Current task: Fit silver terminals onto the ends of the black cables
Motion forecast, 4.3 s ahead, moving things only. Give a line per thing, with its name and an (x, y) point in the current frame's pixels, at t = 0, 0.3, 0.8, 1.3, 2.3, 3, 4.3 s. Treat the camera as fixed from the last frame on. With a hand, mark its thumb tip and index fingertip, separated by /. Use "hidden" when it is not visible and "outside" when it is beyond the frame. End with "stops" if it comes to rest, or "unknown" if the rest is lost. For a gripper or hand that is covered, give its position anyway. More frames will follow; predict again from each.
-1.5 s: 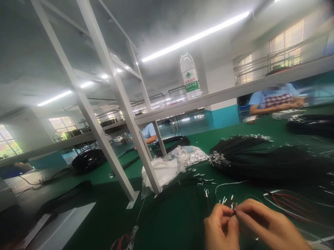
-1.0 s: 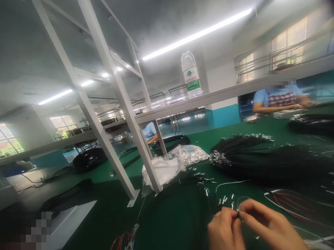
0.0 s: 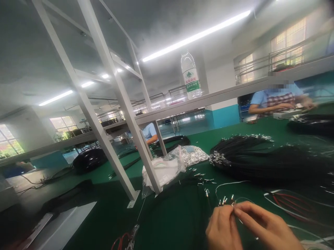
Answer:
black cable with silver terminal: (233, 208) (232, 208) (232, 211) (232, 210) (232, 210) (233, 210) (208, 197)
thin white tape strip: (223, 185) (223, 185) (223, 185) (223, 185) (231, 191) (232, 187) (266, 192)
left hand: (225, 216)/(237, 212) (223, 215)/(233, 209) (232, 208)/(232, 212) (239, 208)/(229, 210) (229, 207)/(233, 219) (227, 202)/(236, 220) (210, 197)/(209, 200)
right hand: (235, 210)/(231, 213) (234, 212)/(230, 216) (234, 209)/(232, 220) (233, 208)/(233, 218) (234, 208)/(233, 217) (235, 209)/(233, 218) (275, 184)/(271, 185)

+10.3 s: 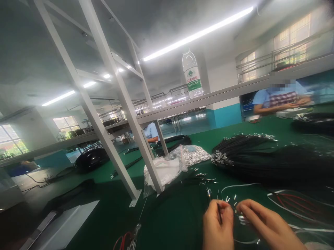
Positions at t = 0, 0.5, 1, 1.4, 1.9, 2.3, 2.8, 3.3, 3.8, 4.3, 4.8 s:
black cable with silver terminal: (220, 210) (219, 211) (224, 213) (228, 209) (229, 211) (220, 203) (229, 212) (232, 214) stops
thin white tape strip: (236, 206) (229, 209) (236, 211) (233, 198) (236, 197) (238, 203) (236, 204) (235, 209) (236, 211) (237, 209) (234, 207)
left hand: (234, 209)/(232, 212) (220, 209)/(227, 209) (236, 213)/(233, 217) (233, 216)/(232, 212) (232, 214)/(229, 216) (227, 204)/(230, 211) (233, 215)/(239, 232) (236, 218)/(243, 238) (235, 219)/(245, 240) (233, 221)/(243, 228) (231, 221)/(241, 228)
right hand: (238, 205)/(239, 219) (236, 211)/(234, 218) (238, 209)/(235, 218) (239, 212)/(237, 221) (237, 214)/(234, 220) (243, 207)/(241, 211) (237, 210)/(237, 223) (237, 214)/(238, 228) (237, 214)/(236, 225) (236, 216)/(237, 227) (236, 212)/(240, 226)

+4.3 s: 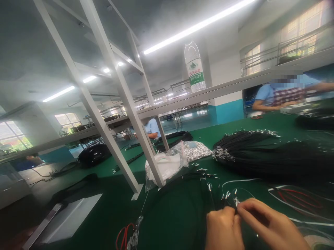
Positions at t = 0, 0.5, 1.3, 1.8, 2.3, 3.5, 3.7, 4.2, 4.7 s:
left hand: (234, 214)/(243, 221) (231, 215)/(241, 220) (227, 211)/(236, 213) (227, 206)/(232, 212) (229, 205)/(236, 214) (232, 202)/(239, 217) (233, 200)/(238, 217) (235, 200)/(239, 217) (237, 201)/(241, 217)
right hand: (237, 210)/(237, 220) (237, 206)/(241, 219) (236, 207)/(235, 214) (239, 206)/(238, 216) (239, 206)/(235, 214) (238, 206)/(234, 212) (237, 207)/(233, 209) (238, 203)/(234, 207) (239, 203)/(237, 209)

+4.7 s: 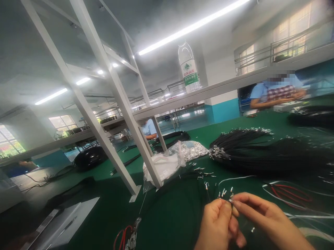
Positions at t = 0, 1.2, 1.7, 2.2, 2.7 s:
black cable with silver terminal: (231, 204) (226, 203) (208, 191) hidden hidden
thin white tape strip: (231, 199) (237, 194) (265, 181) (295, 167) (252, 195)
left hand: (230, 199)/(236, 214) (231, 204)/(231, 207) (207, 195)/(208, 186) outside/(241, 245) (225, 217)/(225, 215)
right hand: (233, 201)/(231, 207) (243, 190)/(240, 195) unknown

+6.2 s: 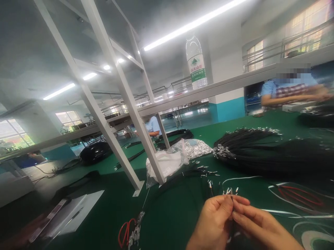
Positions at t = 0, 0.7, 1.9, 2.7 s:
black cable with silver terminal: (232, 203) (217, 197) (218, 197) (215, 193)
thin white tape strip: (261, 210) (231, 202) (235, 187) (235, 194)
left hand: (231, 195)/(247, 205) (227, 202)/(232, 205) (233, 206)/(234, 206) (230, 198)/(227, 199)
right hand: (230, 213)/(225, 219) (234, 212)/(229, 204) (243, 210)/(234, 207) (242, 201)/(238, 205)

